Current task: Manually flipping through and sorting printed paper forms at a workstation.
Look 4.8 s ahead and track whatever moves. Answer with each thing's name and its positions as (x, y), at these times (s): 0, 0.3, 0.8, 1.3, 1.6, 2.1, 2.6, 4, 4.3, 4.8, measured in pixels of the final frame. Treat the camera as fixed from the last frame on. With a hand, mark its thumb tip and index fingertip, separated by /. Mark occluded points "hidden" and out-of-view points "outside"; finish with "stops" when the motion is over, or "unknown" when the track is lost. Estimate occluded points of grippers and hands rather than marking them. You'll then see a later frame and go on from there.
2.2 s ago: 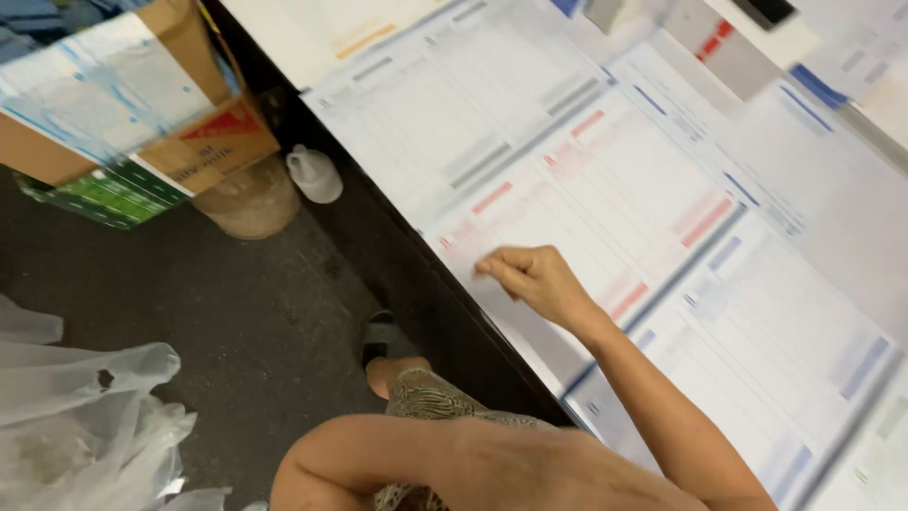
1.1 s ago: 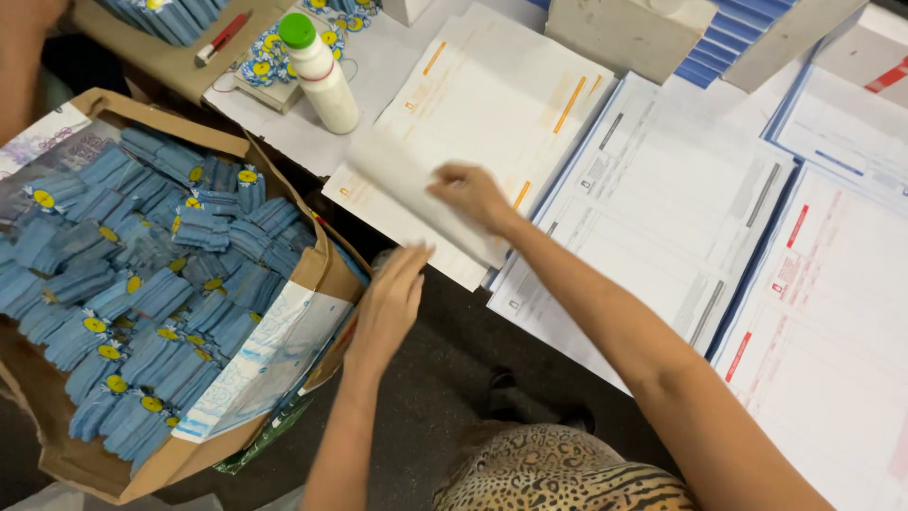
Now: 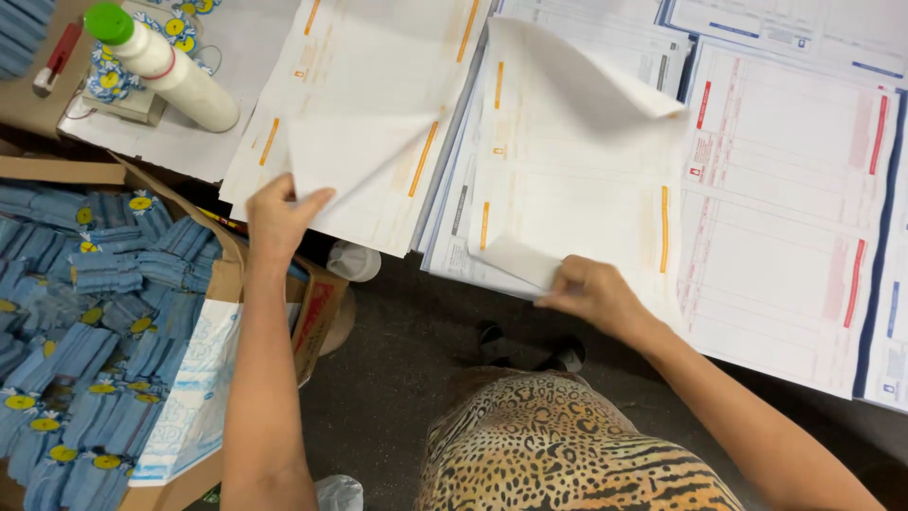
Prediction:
orange-topped set of paper forms: (582, 177) (626, 155) (792, 202) (773, 206) (769, 208) (840, 242) outside outside outside outside
orange-topped set of paper forms: (362, 106) (369, 107) (362, 95) (342, 98) (333, 97) (486, 149) (518, 143) (713, 200) (759, 193) outside
left hand: (328, 192)/(314, 189) (336, 232)/(337, 223) (306, 191)/(283, 203) (297, 201)/(286, 196) (259, 167)/(222, 147) (539, 296)/(545, 273) (527, 279)/(515, 267) (712, 331)/(688, 325) (698, 275)/(708, 253) (875, 408)/(892, 392)
right hand: (550, 297)/(560, 290) (714, 200)/(735, 155) (747, 342)/(738, 319) (745, 350)/(754, 342) (763, 340)/(760, 339) (847, 319)/(898, 285) (898, 378)/(900, 394) outside outside outside

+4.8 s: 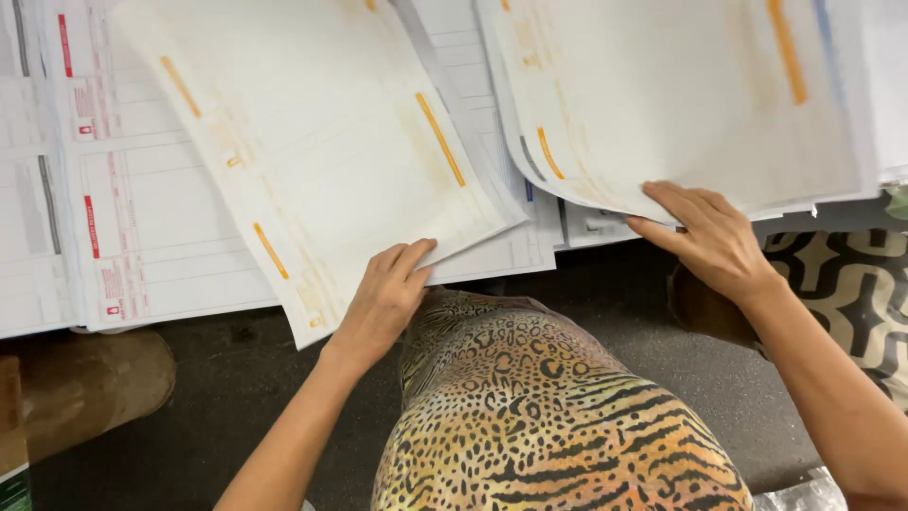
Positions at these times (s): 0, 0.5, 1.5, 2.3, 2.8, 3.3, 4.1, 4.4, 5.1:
orange-topped set of paper forms: (674, 92) (706, 56) (708, 80) (648, 39) (607, 35) outside (742, 39) (713, 20) outside
orange-topped set of paper forms: (319, 149) (377, 109) (399, 105) (509, 218) (544, 171) hidden hidden hidden hidden
left hand: (419, 288)/(428, 264) (427, 256)/(415, 248) (350, 213)/(343, 209) (608, 248)/(611, 226) (617, 184)/(603, 177) outside (484, 18)/outside (452, 48)/(437, 8) (420, 37)/outside
right hand: (662, 228)/(635, 217) (698, 211)/(688, 174) (687, 209)/(695, 209) (631, 195)/(571, 173) (721, 78)/(678, 80) outside outside outside (871, 52)/(869, 40)

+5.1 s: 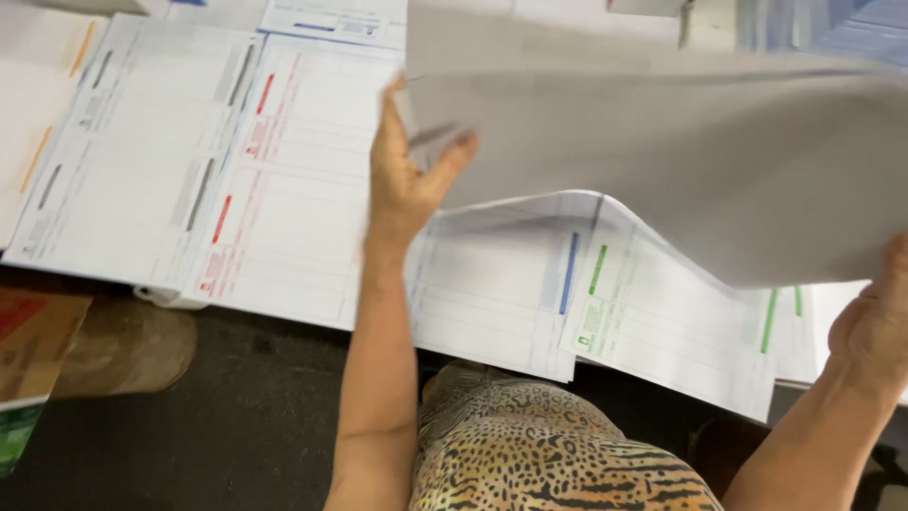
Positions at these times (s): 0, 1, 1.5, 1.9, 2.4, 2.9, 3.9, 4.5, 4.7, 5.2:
orange-topped set of paper forms: (653, 149) (896, 260) (835, 244) hidden hidden hidden hidden hidden hidden hidden
left hand: (479, 145)/(433, 79) (605, 410)/(656, 350) (666, 380)/(693, 328) (518, 291)/(529, 278) (126, 250)/(128, 224) (109, 262)/(122, 246) (96, 262)/(117, 250) outside outside outside
right hand: (867, 240)/(868, 229) (898, 404)/outside unknown

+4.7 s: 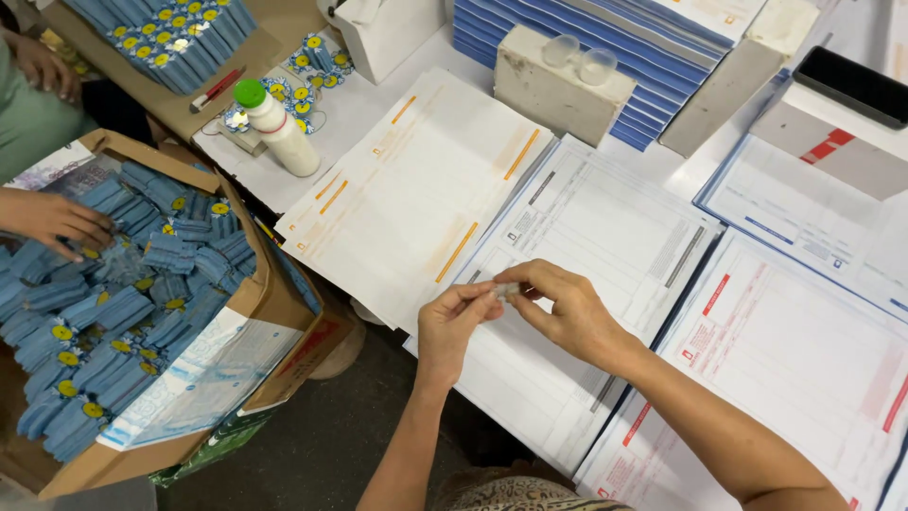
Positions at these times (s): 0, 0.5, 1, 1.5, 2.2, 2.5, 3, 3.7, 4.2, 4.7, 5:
orange-topped set of paper forms: (418, 192) (418, 192) (418, 192) (418, 192) (415, 174) (387, 182) (450, 265) (547, 288) (576, 285) (724, 382) (775, 426)
orange-topped set of paper forms: hidden hidden hidden hidden hidden (314, 227) (350, 193) (400, 183) (404, 193) (510, 258) (564, 270)
small whitish lump: (506, 290) (591, 122) hidden hidden hidden hidden hidden hidden hidden hidden hidden
left hand: (489, 297)/(494, 286) (467, 309)/(469, 305) (427, 350)/(428, 345) (413, 337)/(405, 312) (326, 326)/(339, 310) (344, 289)/(350, 268) (328, 281)/(342, 271) (317, 250)/(316, 252) (377, 272)/(403, 268) (472, 376)/(486, 368) (489, 378)/(491, 371)
right hand: (510, 299)/(499, 283) (598, 128)/(592, 105) (620, 60)/(624, 54) (466, 203)/(475, 217) (379, 270)/(379, 267) (366, 230)/(377, 225) (456, 405)/(453, 388) (483, 389)/(495, 384) (651, 369)/(668, 324) (626, 510)/(648, 495) outside

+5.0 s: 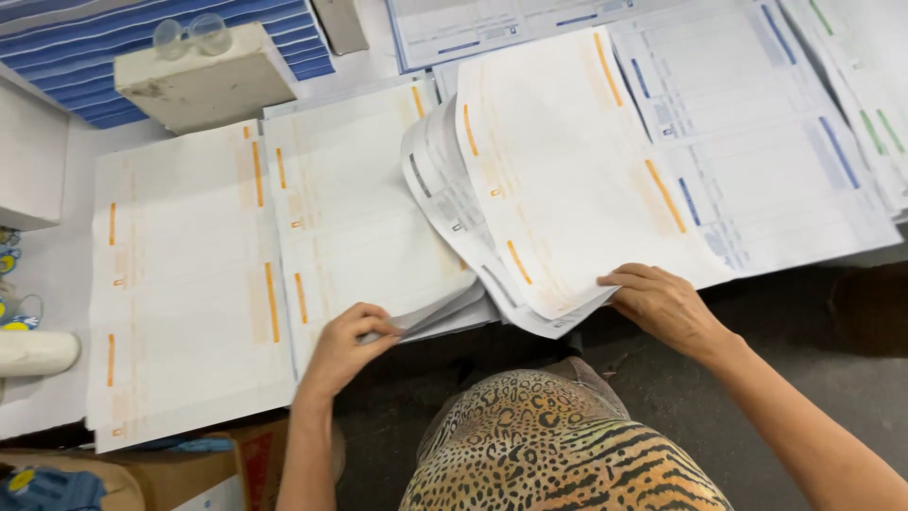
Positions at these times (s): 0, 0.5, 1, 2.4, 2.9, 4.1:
orange-topped set of paper forms: (567, 170) (597, 184) outside outside outside hidden
orange-topped set of paper forms: (362, 213) (373, 217) (398, 173) (636, 139) (743, 156) (871, 115)
left hand: (395, 343)/(393, 336) (332, 311)/(321, 310) (441, 283)/(439, 242) (658, 222)/(684, 189) (776, 287)/(769, 276) outside
right hand: (613, 306)/(612, 293) (674, 218)/(675, 168) (891, 136)/(853, 148) outside outside unknown

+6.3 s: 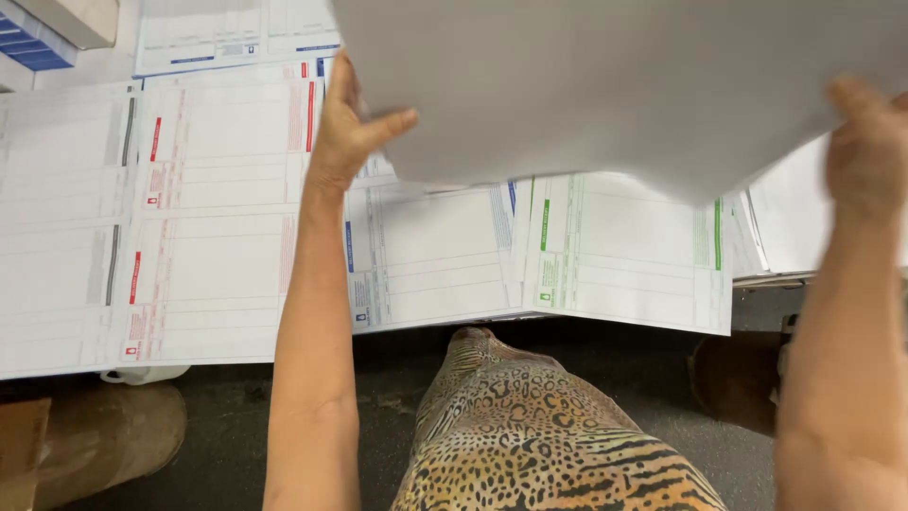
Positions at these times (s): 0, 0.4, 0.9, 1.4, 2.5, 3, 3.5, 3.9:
orange-topped set of paper forms: (610, 85) (579, 88) (626, 120) (576, 110) (550, 147) (544, 172) (528, 180) (522, 175)
left hand: (420, 115)/(388, 51) (412, 118)/(323, 17) (460, 192)/(399, 173) (450, 172)/(431, 147) (352, 241)/(327, 207) (372, 162)/(365, 150) (395, 242)/(379, 243) (413, 271)/(379, 237)

